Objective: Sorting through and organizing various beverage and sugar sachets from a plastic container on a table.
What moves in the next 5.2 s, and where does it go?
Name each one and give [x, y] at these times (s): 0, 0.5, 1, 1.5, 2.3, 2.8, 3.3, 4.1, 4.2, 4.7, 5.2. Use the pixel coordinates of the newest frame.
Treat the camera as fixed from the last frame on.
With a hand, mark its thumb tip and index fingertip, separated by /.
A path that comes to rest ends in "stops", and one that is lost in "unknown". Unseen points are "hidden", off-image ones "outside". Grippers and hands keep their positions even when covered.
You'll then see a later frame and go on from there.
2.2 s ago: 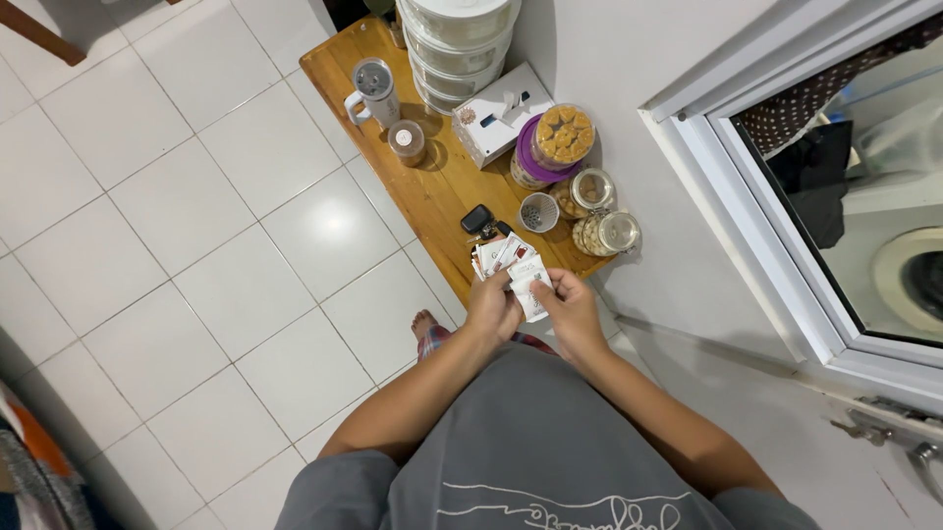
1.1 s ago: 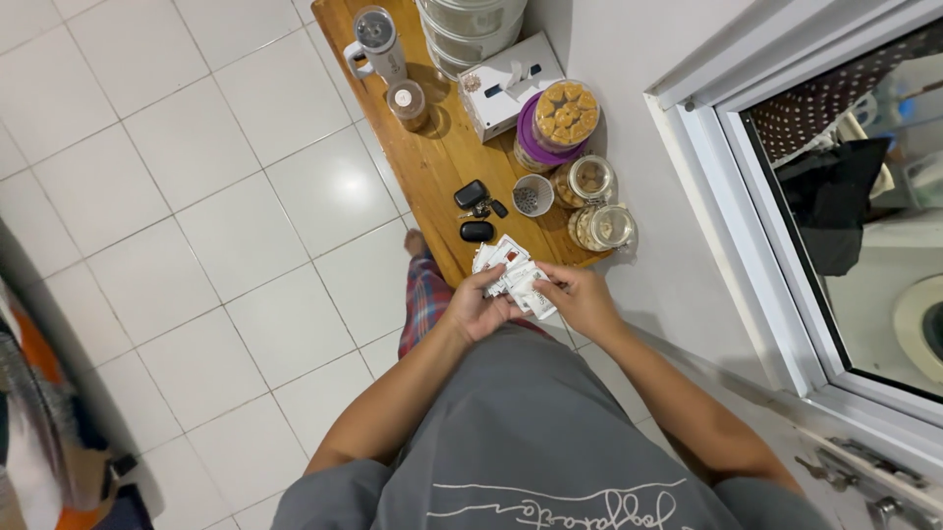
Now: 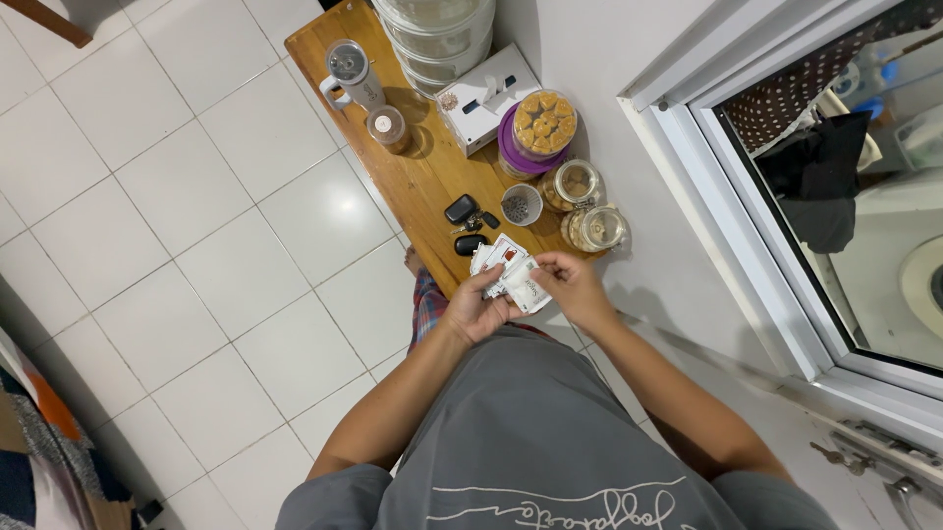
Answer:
bunch of assorted sachets: [505, 269] [498, 272] [488, 280] [486, 274] [508, 274] [520, 288] [512, 280] [511, 278] [512, 275] [509, 274] [516, 281]
small white sugar sachets: [526, 286] [524, 295] [562, 245] [577, 201] [518, 205] stops
left hand: [498, 264]/[519, 258] [500, 274]/[517, 269] [489, 279]/[496, 270] [487, 276]/[496, 267] [512, 277]/[515, 265] [520, 283]/[530, 278] [506, 275]/[514, 268] [503, 268]/[515, 264] [503, 266]/[515, 262] [498, 261]/[517, 257] [513, 269]/[523, 265]
right hand: [535, 273]/[530, 265] [524, 296]/[523, 274] [559, 245]/[558, 239] [575, 211]/[583, 200] [543, 255]/[529, 254] [545, 284]/[542, 274] [539, 286]/[535, 276] [553, 274]/[547, 271] [555, 273]/[549, 269] [584, 258]/[578, 256] [571, 260]/[559, 249]

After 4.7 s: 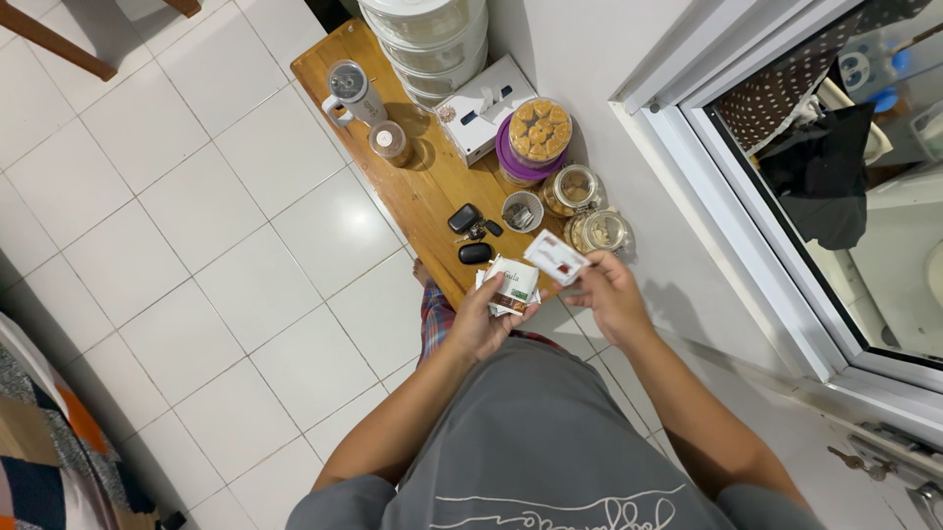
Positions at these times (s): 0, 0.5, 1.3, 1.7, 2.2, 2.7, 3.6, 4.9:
bunch of assorted sachets: [510, 286] [517, 293] [534, 303] [526, 302] [536, 300] [530, 288] [537, 277] [546, 280]
left hand: [498, 273]/[517, 268] [514, 280]/[524, 276] [524, 287]/[545, 290] [526, 291]/[543, 286] [523, 290]/[536, 287] [513, 272]/[526, 266] [516, 273]/[527, 263] [526, 265]/[536, 265]
right hand: [585, 267]/[579, 264] [571, 269]/[559, 258] [547, 279]/[542, 259] [572, 270]/[571, 232] [549, 287]/[540, 266] [550, 281]/[543, 260] [573, 262]/[568, 236] [568, 267]/[565, 253]

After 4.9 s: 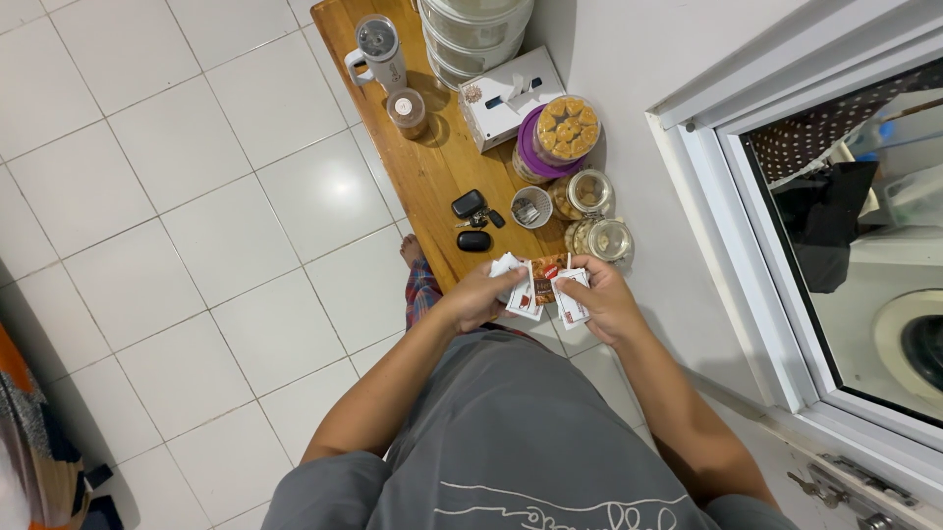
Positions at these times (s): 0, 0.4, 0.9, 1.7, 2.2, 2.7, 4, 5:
bunch of assorted sachets: [536, 289] [536, 292] [529, 270] [536, 285] [531, 275] [541, 280] [552, 263] [548, 273]
left hand: [521, 269]/[528, 272] [518, 265]/[528, 270] [514, 265]/[518, 241] [527, 279]/[535, 263] [500, 254]/[533, 250] [521, 268]/[539, 255] [523, 273]/[515, 255] [521, 272]/[532, 248]
right hand: [560, 280]/[560, 267] [558, 279]/[559, 267] [567, 275]/[570, 260] [558, 278]/[556, 266] [601, 254]/[602, 238] [571, 271]/[569, 258] [588, 259]/[589, 247] [570, 265]/[570, 253]

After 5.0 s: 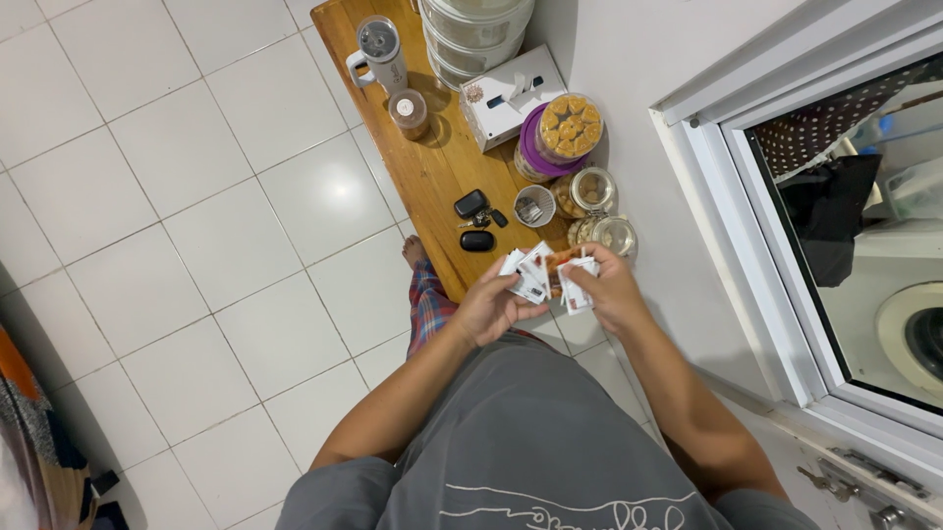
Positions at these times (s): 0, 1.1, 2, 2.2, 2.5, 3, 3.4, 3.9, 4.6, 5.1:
bunch of assorted sachets: [544, 277] [538, 283] [536, 288] [529, 284] [523, 280] [532, 281] [533, 283] [533, 289] [531, 287] [518, 308]
left hand: [518, 275]/[529, 251] [528, 275]/[536, 254] [538, 290]/[544, 269] [531, 284]/[537, 266] [525, 278]/[533, 263] [530, 279]/[534, 260] [530, 281]/[534, 259] [535, 290]/[543, 274] [529, 283]/[537, 269] [518, 294]/[532, 296]
right hand: [566, 269]/[567, 257] [556, 274]/[552, 255] [551, 262]/[539, 251] [582, 244]/[575, 234] [601, 241]/[595, 230] [564, 270]/[560, 246] [558, 268]/[556, 245] [544, 275]/[546, 251] [552, 273]/[545, 258] [525, 303]/[519, 278]

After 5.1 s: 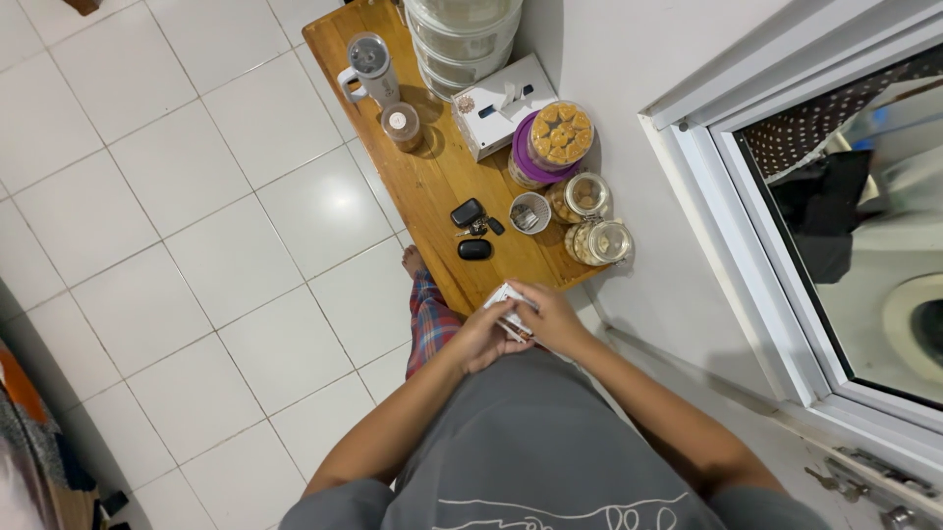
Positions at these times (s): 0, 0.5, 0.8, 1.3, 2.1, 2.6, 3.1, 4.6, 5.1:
bunch of assorted sachets: [510, 311] [506, 311] [507, 308] [527, 301] [600, 215] [605, 212] [476, 204] stops
left hand: [508, 297]/[524, 296] [484, 290]/[501, 275] [501, 302]/[502, 276] [518, 296]/[511, 282] [478, 306]/[482, 308] [478, 306]/[483, 308] [477, 308]/[483, 308] [442, 359]/[437, 355] [395, 319]/[394, 310]
right hand: [516, 305]/[507, 280] [505, 309]/[505, 286] [508, 307]/[503, 287] [526, 303]/[524, 284] [592, 230]/[603, 219] [592, 219]/[605, 211] [585, 240]/[586, 235] [587, 312]/[583, 299] [564, 337]/[565, 324]

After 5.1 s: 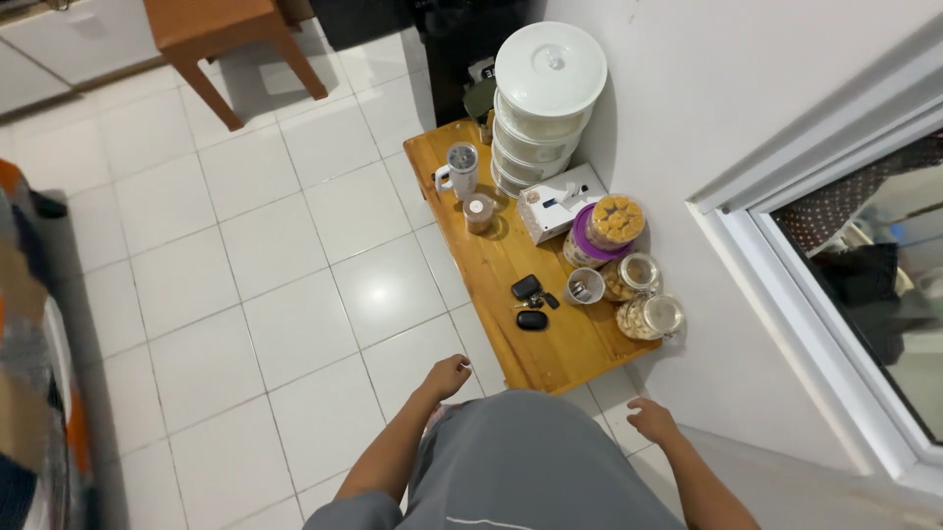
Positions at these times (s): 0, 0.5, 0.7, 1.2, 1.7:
left hand: [469, 371]/[467, 363] [347, 396]/[343, 390] [353, 379]/[351, 373] [369, 361]/[369, 355] [368, 360]/[366, 354]
right hand: [627, 415]/[628, 403] [494, 375]/[494, 364] [485, 395]/[486, 385] [506, 405]/[509, 396] [502, 378]/[507, 379]

